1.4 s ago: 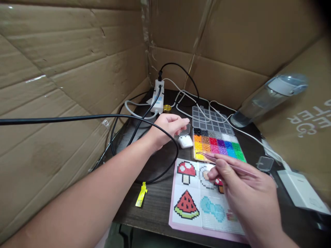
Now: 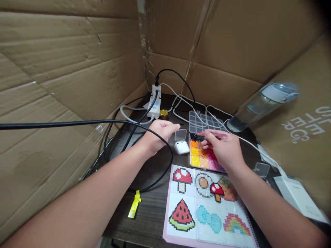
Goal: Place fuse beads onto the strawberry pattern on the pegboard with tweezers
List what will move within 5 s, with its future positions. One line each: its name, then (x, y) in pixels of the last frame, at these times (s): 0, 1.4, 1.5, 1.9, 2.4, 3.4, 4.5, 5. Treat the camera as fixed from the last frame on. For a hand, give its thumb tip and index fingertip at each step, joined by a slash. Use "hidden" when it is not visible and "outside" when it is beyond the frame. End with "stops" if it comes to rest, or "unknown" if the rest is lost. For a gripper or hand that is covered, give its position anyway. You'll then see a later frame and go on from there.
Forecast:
pink tweezers: (211, 135) (253, 133) (255, 132) (246, 136) (219, 144) (206, 141) (200, 143) (199, 143)
left hand: (181, 127)/(166, 135) (181, 131)/(162, 132) stops
right hand: (203, 130)/(201, 132) (250, 124)/(245, 122) (251, 125)/(249, 121) (233, 129)/(235, 127) (208, 141)/(207, 140) (195, 141)/(196, 137) (190, 141)/(191, 140) (189, 140)/(191, 140)

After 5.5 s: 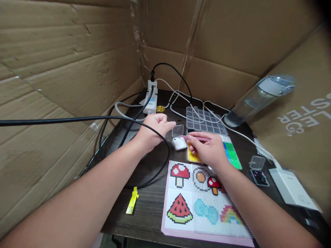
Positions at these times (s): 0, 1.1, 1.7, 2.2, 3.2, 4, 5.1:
pink tweezers: (195, 138) (195, 138) (196, 138) (205, 134) (210, 132) (191, 140) (196, 135)
right hand: (184, 136)/(186, 136) (184, 136)/(186, 136) (186, 135)/(186, 136) (193, 130)/(194, 130) (200, 128)/(200, 129) (182, 140)/(179, 139) (188, 134)/(187, 134)

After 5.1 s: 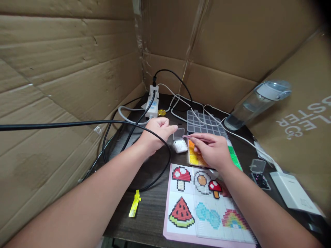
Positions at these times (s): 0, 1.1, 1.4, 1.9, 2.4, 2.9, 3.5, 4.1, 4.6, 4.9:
pink tweezers: (198, 138) (208, 135) (194, 142) (191, 143) (190, 143) (191, 143) (192, 142) (211, 133) stops
right hand: (190, 137)/(188, 137) (197, 133)/(197, 132) (186, 143)/(182, 141) (183, 143)/(180, 142) (183, 144)/(180, 142) (183, 144)/(180, 142) (184, 142)/(182, 142) (200, 131)/(200, 131) stops

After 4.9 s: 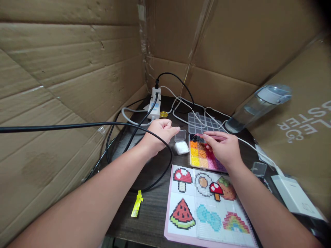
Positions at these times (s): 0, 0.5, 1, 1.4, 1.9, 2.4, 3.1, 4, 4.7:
pink tweezers: (212, 136) (216, 137) (215, 143) stops
right hand: (201, 134)/(202, 135) (205, 136)/(205, 136) (204, 145)/(204, 145) stops

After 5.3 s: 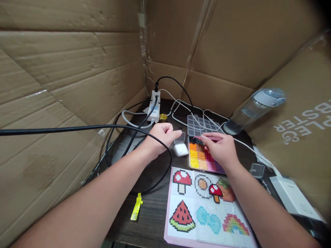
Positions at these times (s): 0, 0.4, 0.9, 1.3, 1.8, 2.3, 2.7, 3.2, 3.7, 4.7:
right hand: (199, 136)/(200, 136) (202, 138)/(203, 139) (200, 141)/(201, 142) (200, 142)/(200, 142) (200, 141)/(201, 142) (200, 136)/(201, 137) (202, 137)/(203, 138) (202, 140)/(202, 141) (201, 142)/(200, 143) (199, 142)/(200, 143)

